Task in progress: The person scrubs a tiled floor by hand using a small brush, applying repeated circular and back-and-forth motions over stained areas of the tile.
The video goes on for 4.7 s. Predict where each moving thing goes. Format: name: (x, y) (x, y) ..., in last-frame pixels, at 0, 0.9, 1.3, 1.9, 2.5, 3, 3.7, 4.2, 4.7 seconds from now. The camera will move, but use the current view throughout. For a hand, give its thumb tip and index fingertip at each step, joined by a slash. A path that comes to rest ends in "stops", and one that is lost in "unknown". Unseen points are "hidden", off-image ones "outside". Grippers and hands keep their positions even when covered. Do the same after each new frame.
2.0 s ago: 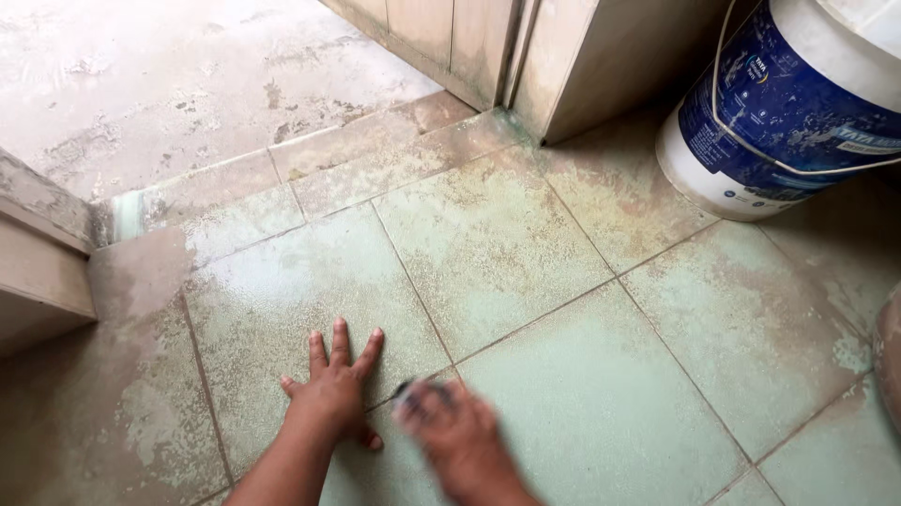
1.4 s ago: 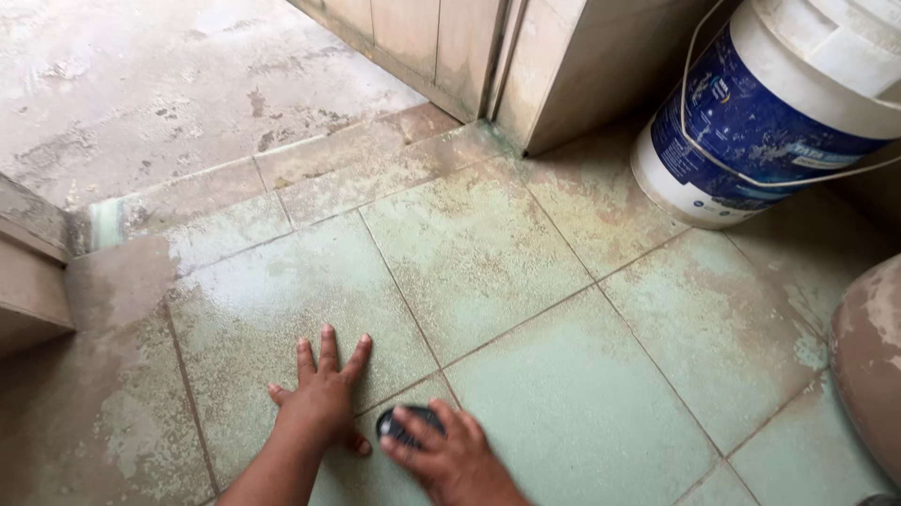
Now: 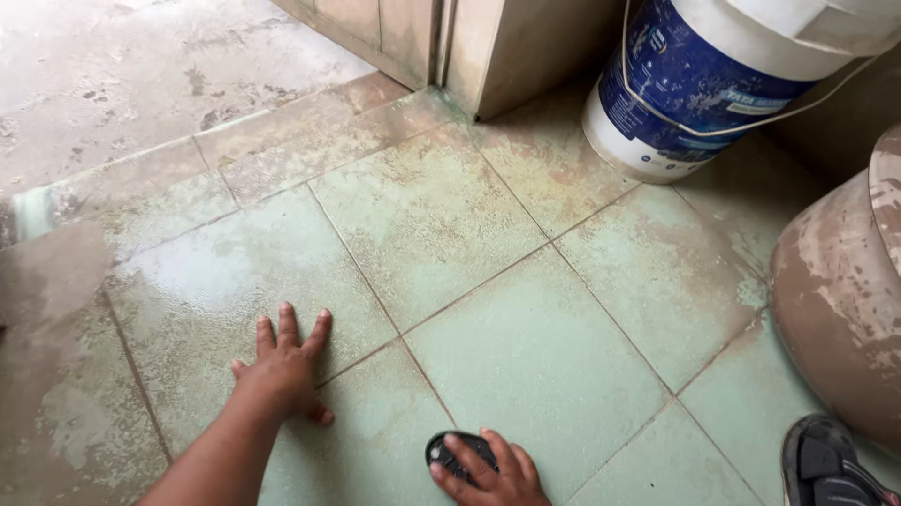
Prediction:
small black oval scrub brush: (463, 458) (664, 362) (683, 318) (630, 336) (460, 409) (473, 398) (534, 325) (467, 377) (363, 397)
left hand: (328, 425)/(328, 309) (407, 408)/(391, 316) (413, 396)/(395, 306) (420, 391)/(400, 300) (420, 389)/(398, 297) (419, 381)/(399, 291) (411, 373)/(392, 282) (341, 385)/(340, 291) (205, 415)/(203, 315)
right hand: (472, 471)/(455, 424) (630, 397)/(644, 354) (646, 327)/(667, 291) (610, 370)/(625, 331) (479, 429)/(459, 390) (490, 423)/(472, 382) (535, 369)/(521, 334) (477, 420)/(460, 375) (393, 423)/(372, 380)

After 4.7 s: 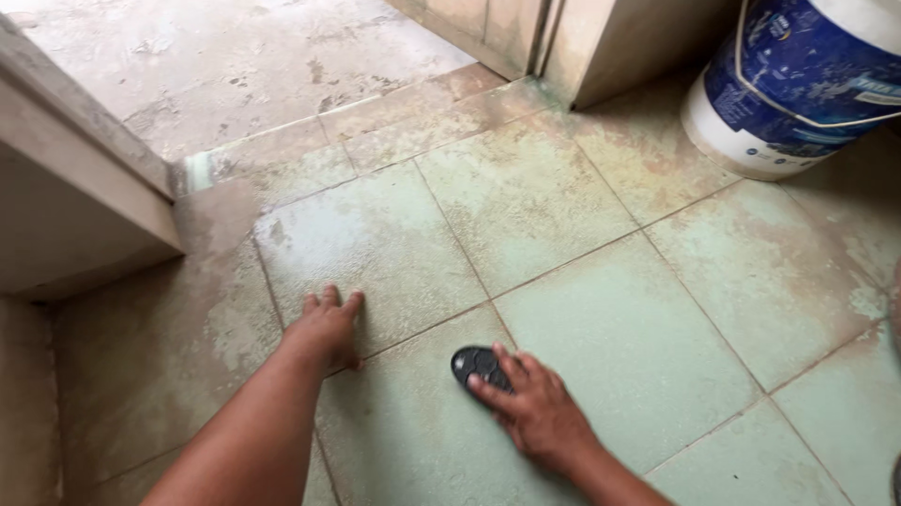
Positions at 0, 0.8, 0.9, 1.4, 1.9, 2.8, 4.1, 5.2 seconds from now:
small black oval scrub brush: (484, 375) (536, 280) (437, 319) (504, 299) (516, 269) (600, 272) (501, 416) (626, 334)
left hand: (358, 370)/(358, 289) (341, 365)/(339, 271) (352, 362)/(336, 267) (345, 362)/(330, 265) (351, 365)/(339, 267) (361, 372)/(344, 274) (427, 368)/(435, 287) (495, 428)/(508, 330)
right hand: (511, 404)/(493, 361) (514, 317)/(514, 276) (449, 357)/(432, 313) (493, 340)/(488, 295) (497, 309)/(493, 272) (566, 305)/(583, 266) (528, 437)/(506, 397) (588, 367)/(609, 335)

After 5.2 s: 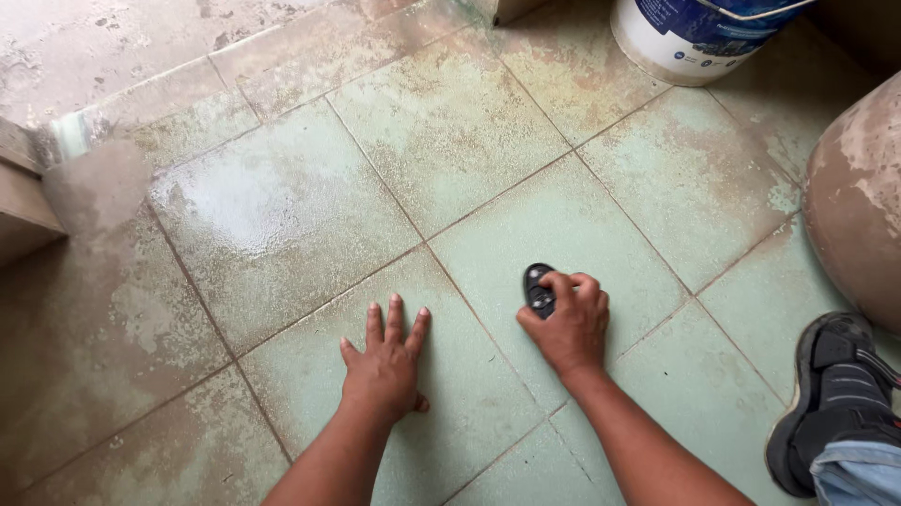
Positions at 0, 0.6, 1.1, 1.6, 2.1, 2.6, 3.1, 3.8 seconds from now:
small black oval scrub brush: (543, 292) (448, 427) (487, 355) (527, 331) (551, 317) (525, 341) (504, 321) (613, 246)
left hand: (422, 415)/(424, 310) (408, 409)/(429, 303) (414, 403)/(443, 295) (442, 371)/(445, 268) (462, 368)/(440, 263) (449, 371)/(428, 266) (444, 365)/(425, 260) (433, 364)/(409, 257)
right hand: (511, 332)/(527, 296) (446, 433)/(450, 385) (489, 365)/(498, 329) (526, 356)/(537, 324) (541, 350)/(556, 321) (522, 361)/(537, 329) (502, 336)/(513, 305) (580, 263)/(599, 244)

